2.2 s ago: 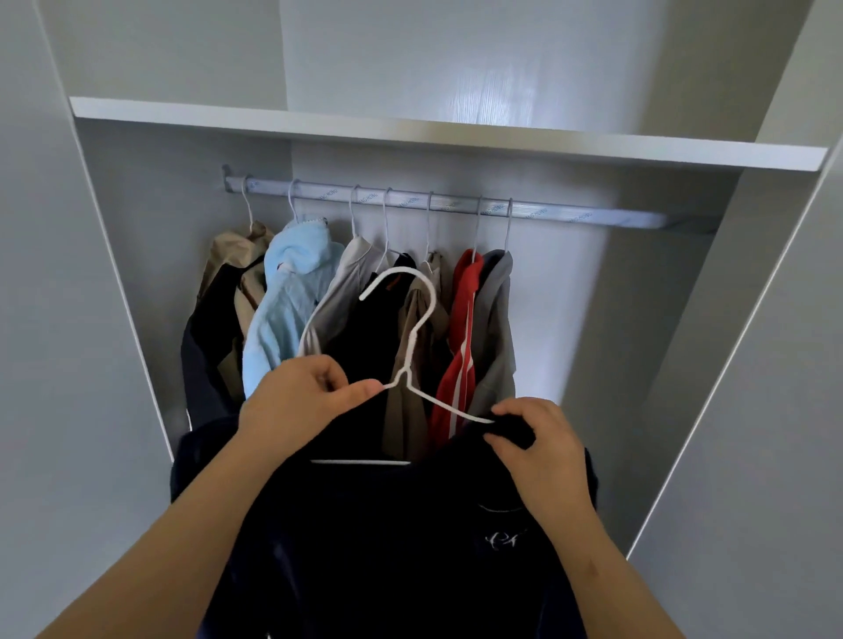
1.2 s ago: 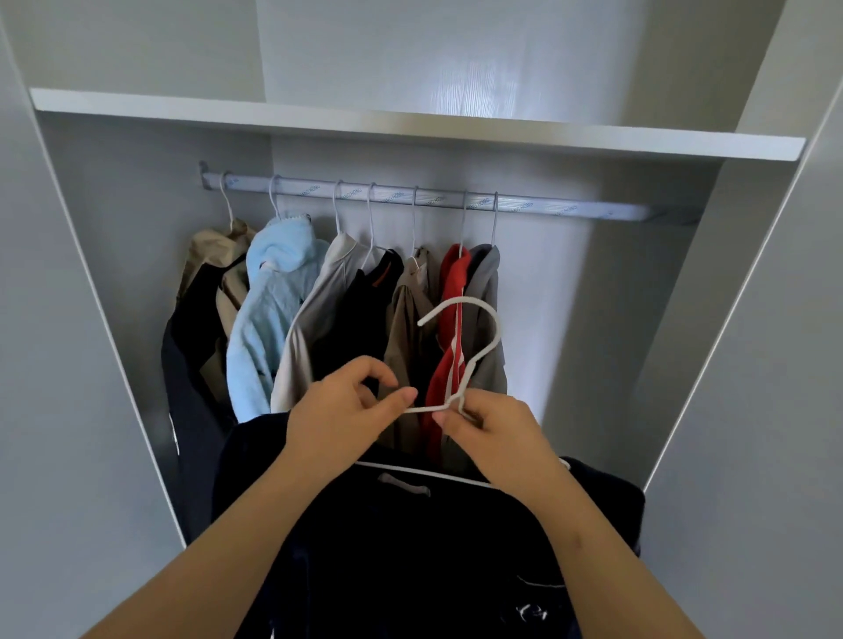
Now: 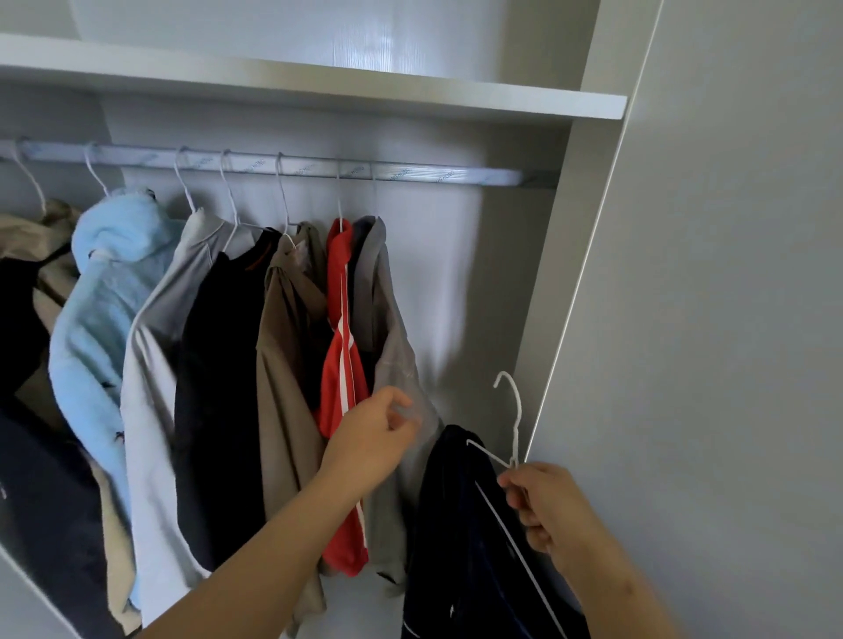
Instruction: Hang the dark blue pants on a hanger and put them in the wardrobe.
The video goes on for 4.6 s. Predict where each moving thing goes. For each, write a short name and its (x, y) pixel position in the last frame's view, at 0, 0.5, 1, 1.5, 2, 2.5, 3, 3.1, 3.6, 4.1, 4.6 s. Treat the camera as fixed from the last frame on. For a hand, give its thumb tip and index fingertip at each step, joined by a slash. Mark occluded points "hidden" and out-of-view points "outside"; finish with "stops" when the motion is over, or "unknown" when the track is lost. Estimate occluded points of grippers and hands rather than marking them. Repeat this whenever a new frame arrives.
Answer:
white clothes hanger: (514, 455) (518, 396) (490, 335) (457, 211) (436, 222) (429, 224) (429, 224) (429, 224) (429, 224) hidden hidden
dark navy velvet top: (474, 560) (478, 484) (457, 419) (441, 328) (431, 325) (427, 354) (427, 354) (427, 354) (427, 354) (427, 354) hidden
gray hooded jacket: (393, 362) (399, 348) (375, 342) (375, 342) (390, 358) (388, 367) (366, 331) (366, 331) (366, 331) hidden hidden
left hand: (416, 413)/(415, 404) (440, 356)/(444, 318) (390, 332)/(366, 330) (379, 265)/(380, 246) (389, 276)/(390, 251) (383, 266)/(380, 246) (415, 331)/(414, 322) (421, 369)/(422, 363) (458, 563)/(467, 563) outside unknown
right hand: (506, 484)/(498, 485) (517, 420)/(501, 417) (490, 354)/(477, 349) (459, 231)/(445, 222) (443, 240)/(430, 232) (448, 244)/(440, 241) (457, 335)/(449, 329) (462, 377)/(455, 372) (520, 622)/(512, 621) outside unknown

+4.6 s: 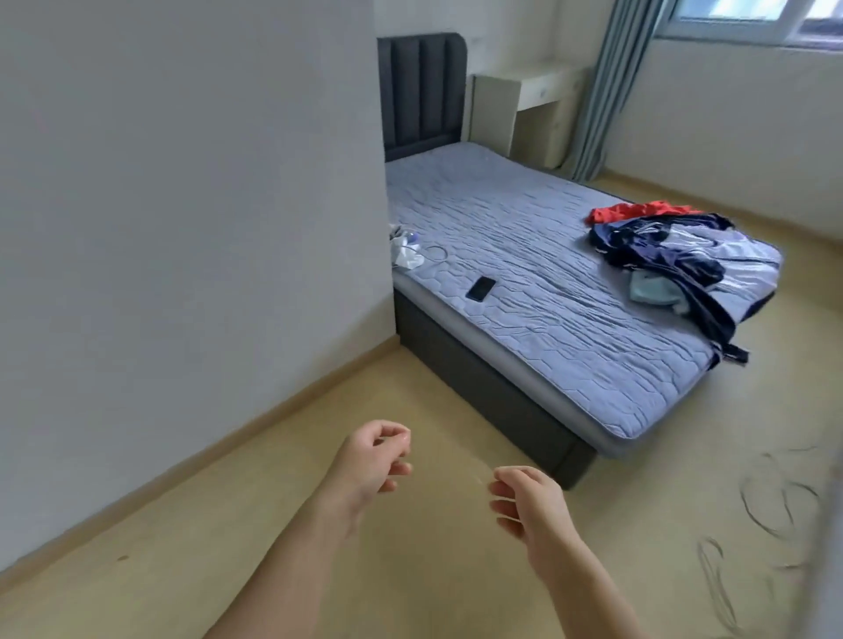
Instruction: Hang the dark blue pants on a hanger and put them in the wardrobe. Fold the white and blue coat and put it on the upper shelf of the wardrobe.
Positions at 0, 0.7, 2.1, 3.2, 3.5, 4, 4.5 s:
dark blue track pants: (685, 279) (685, 279) (685, 279) (689, 275) (685, 279) (694, 255) (687, 235)
left hand: (401, 434)/(412, 437) (651, 311)/(655, 314) (764, 232)/(772, 231) (693, 267)/(685, 268) (696, 276)/(675, 271) (691, 248)/(692, 252) (660, 218)/(661, 212)
right hand: (496, 477)/(491, 480) (705, 364)/(703, 363) (815, 248)/(811, 246) (718, 267)/(720, 267) (715, 277)/(715, 279) (717, 252)/(717, 250) (708, 251)/(699, 254)

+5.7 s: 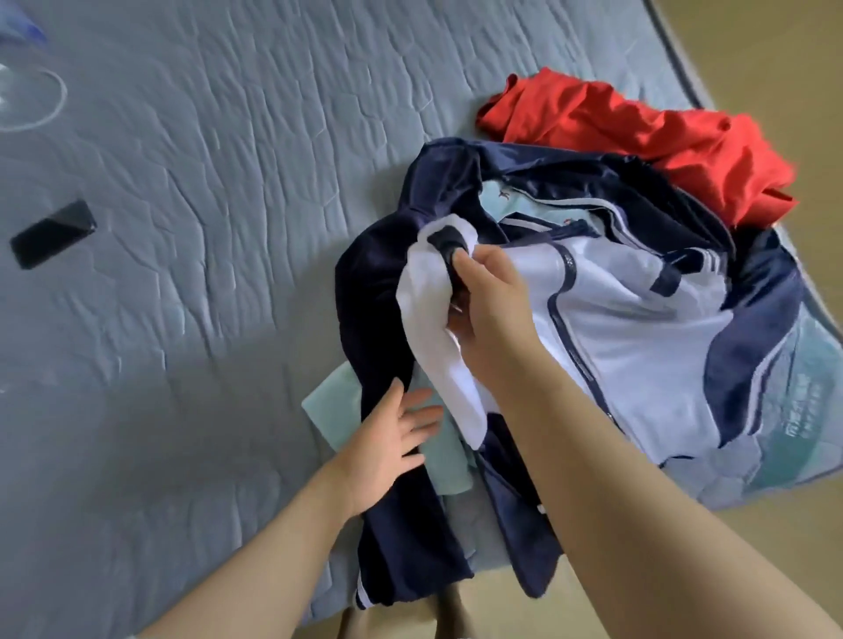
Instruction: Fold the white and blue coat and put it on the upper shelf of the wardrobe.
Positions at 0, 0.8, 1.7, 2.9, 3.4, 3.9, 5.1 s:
white and blue zip coat: (580, 329) (505, 304) (507, 325) (258, 410) hidden hidden hidden
left hand: (407, 380)/(440, 389) (422, 441)/(426, 435) (468, 490)/(461, 414) unknown
right hand: (450, 259)/(457, 265) (483, 444)/(496, 417) (460, 473)/(464, 439) unknown

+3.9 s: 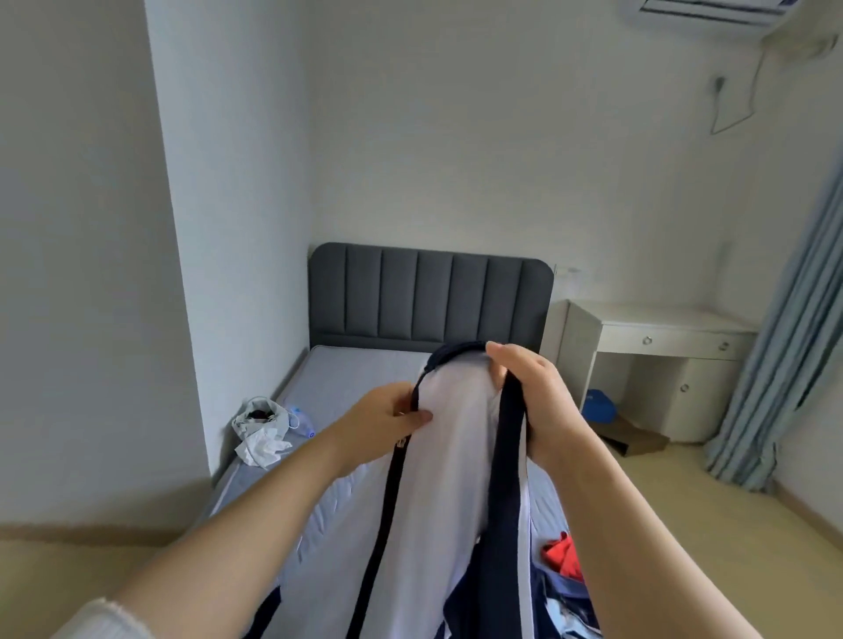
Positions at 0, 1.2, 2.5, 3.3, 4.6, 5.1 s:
white and blue zip coat: (428, 514) (442, 528) (447, 521) (438, 512) outside outside
left hand: (429, 407)/(432, 410) (418, 427)/(412, 439) (401, 477)/(420, 468) (401, 351)/(388, 374) (260, 511)/(254, 523) (196, 550)/(195, 562)
right hand: (478, 347)/(501, 383) (483, 405)/(477, 396) (464, 394)/(460, 387) (485, 374)/(482, 381) (365, 511)/(361, 517) (320, 554)/(314, 558)

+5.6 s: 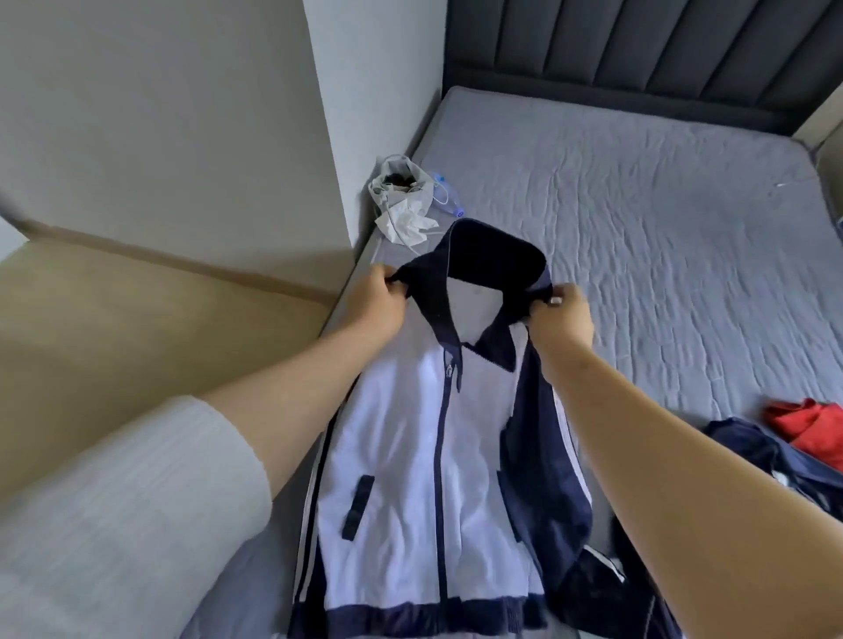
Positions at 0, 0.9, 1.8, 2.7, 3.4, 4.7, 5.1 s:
white and blue zip coat: (441, 461) (437, 462) (439, 467) (438, 463) (450, 472) (410, 468) (415, 451)
left hand: (401, 281)/(398, 278) (400, 618)/(422, 574) (476, 587)/(473, 546) (469, 543)/(462, 518) (421, 532)/(425, 519) (213, 478)/(205, 476) (196, 382)/(195, 395)
right hand: (538, 308)/(534, 295) (485, 619)/(481, 557) (530, 573)/(540, 553) (519, 538)/(528, 528) (495, 544)/(500, 520) (351, 535)/(346, 532) (341, 489)/(332, 490)

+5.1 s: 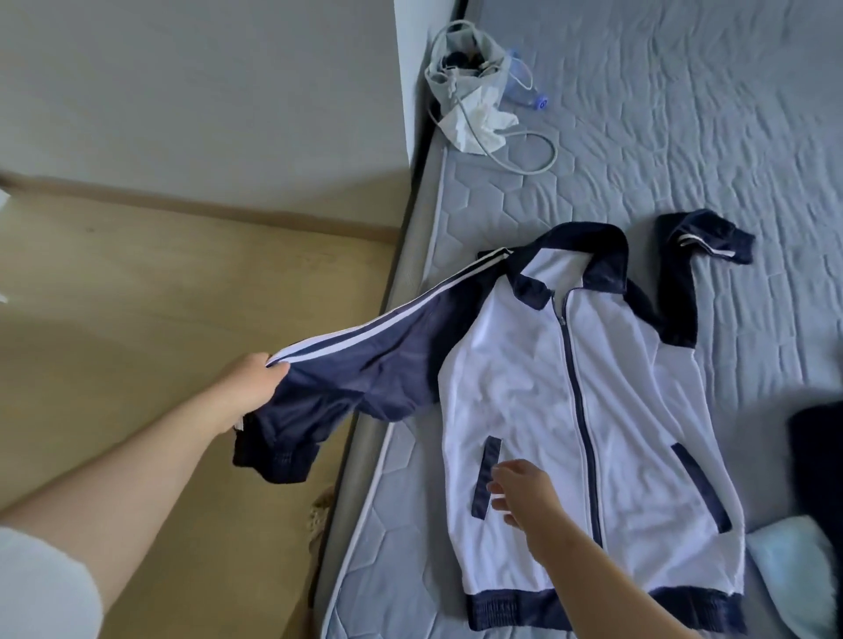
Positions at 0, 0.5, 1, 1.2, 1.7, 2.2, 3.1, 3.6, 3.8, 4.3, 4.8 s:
white and blue zip coat: (580, 422) (515, 377) (525, 357) (547, 366) (596, 394) (567, 409) (494, 417) (493, 398) (499, 378) (497, 406) (497, 421)
left hand: (282, 359)/(282, 374) (200, 293)/(189, 307) (353, 301)/(367, 301) (437, 300)/(441, 302) (514, 339)/(519, 339) (451, 350)/(431, 348) (393, 317)/(388, 298) (478, 263)/(466, 252) (524, 254)/(503, 229) (498, 436)/(505, 410) (454, 592)/(498, 535)
right hand: (500, 479)/(491, 482) (358, 401)/(346, 400) (379, 326)/(370, 344) (476, 344)/(477, 334) (647, 400)/(635, 401) (462, 445)/(478, 444) (433, 432)/(431, 432) (502, 358)/(498, 355) (530, 357)/(527, 353) (603, 473)/(612, 463) (606, 592)/(611, 581)

